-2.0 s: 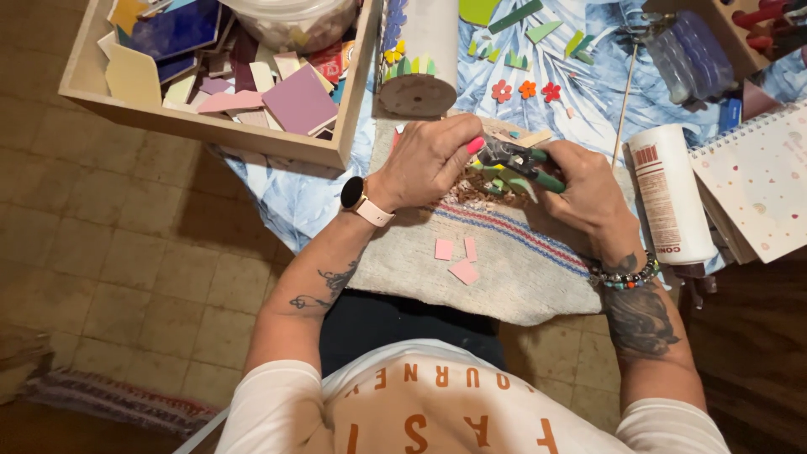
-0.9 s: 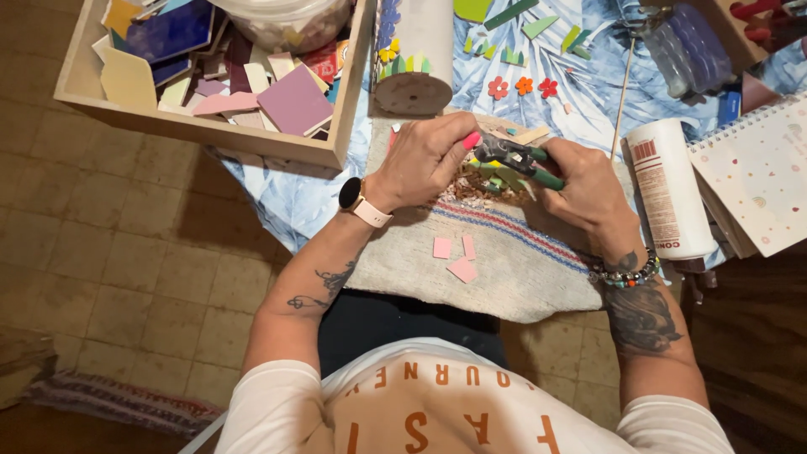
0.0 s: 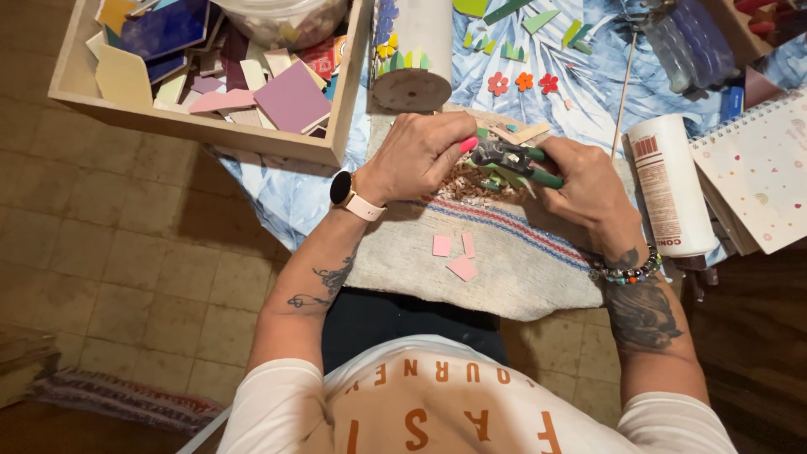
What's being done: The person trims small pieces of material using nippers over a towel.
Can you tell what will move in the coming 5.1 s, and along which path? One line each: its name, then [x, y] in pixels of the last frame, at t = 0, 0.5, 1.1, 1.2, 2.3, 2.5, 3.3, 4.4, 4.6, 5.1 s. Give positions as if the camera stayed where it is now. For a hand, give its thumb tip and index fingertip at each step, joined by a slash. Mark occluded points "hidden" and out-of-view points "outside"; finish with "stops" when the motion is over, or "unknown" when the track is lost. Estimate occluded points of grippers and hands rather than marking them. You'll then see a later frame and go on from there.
left hand: [468, 145]/[485, 140] [465, 152]/[470, 155] [472, 139]/[478, 139] [471, 138]/[479, 137] [475, 134]/[474, 140] [474, 135]/[475, 142] [469, 138]/[484, 136] [467, 145]/[480, 144] [469, 147]/[478, 148] [469, 139]/[486, 133]

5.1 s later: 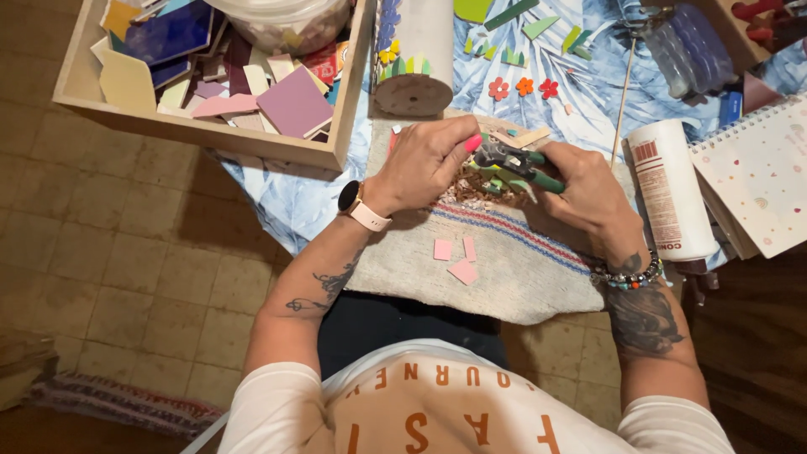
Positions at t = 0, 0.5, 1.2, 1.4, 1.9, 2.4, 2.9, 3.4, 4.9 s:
left hand: [471, 144]/[488, 138] [469, 145]/[491, 133] [468, 153]/[487, 144] [469, 153]/[487, 145] [479, 140]/[476, 146] [478, 134]/[475, 145] [477, 137]/[475, 149] stops

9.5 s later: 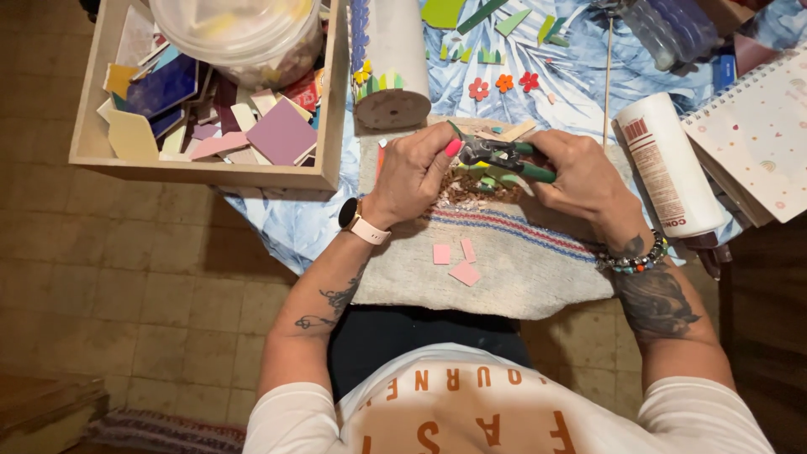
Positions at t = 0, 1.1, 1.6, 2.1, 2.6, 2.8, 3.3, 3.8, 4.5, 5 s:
green-handled tile nippers: [503, 155] [502, 155] [502, 154] [502, 155] [502, 155] [503, 154] [501, 152] [501, 154] [500, 151] [513, 214]
left hand: [456, 145]/[450, 158] [453, 145]/[453, 154] [456, 144]/[454, 154] [455, 145]/[453, 154] [452, 143]/[453, 153] [452, 143]/[453, 153] [453, 144]/[454, 151] [449, 144]/[452, 153] [450, 142]/[452, 154] [449, 128]/[452, 149]
right hand: [522, 173]/[525, 153] [526, 179]/[525, 162] [525, 175]/[524, 154] [522, 174]/[524, 156] [522, 175]/[525, 159] [524, 173]/[527, 160] [519, 173]/[521, 151] [523, 175]/[525, 159] [518, 169]/[517, 147] [521, 242]/[539, 188]

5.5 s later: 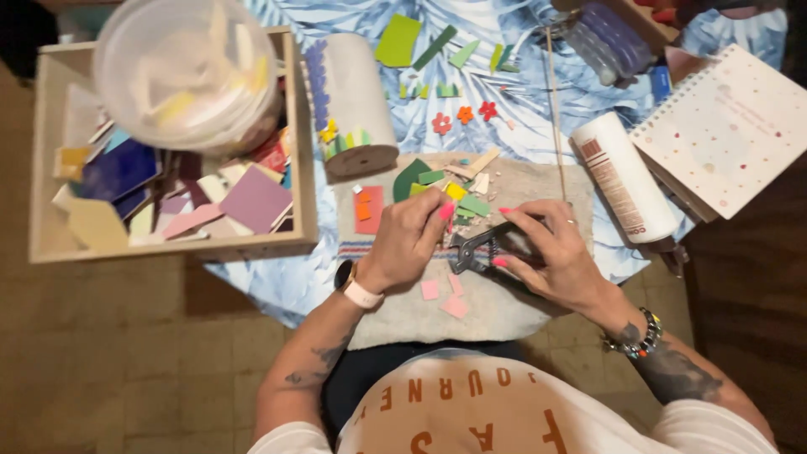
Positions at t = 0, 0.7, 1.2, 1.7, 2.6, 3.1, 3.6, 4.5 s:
tiny pink tile piece: hidden [480, 192] [525, 127] [523, 124] [529, 125] [531, 129] [527, 123] [524, 122]
left hand: [449, 208]/[451, 215] [459, 213]/[474, 207] [457, 214]/[473, 206] [458, 219]/[474, 211] [454, 221]/[468, 208] stops
right hand: [496, 260]/[504, 213] [494, 199]/[485, 192] [536, 136]/[530, 130] [540, 135]/[535, 116] [533, 128]/[539, 121] stops

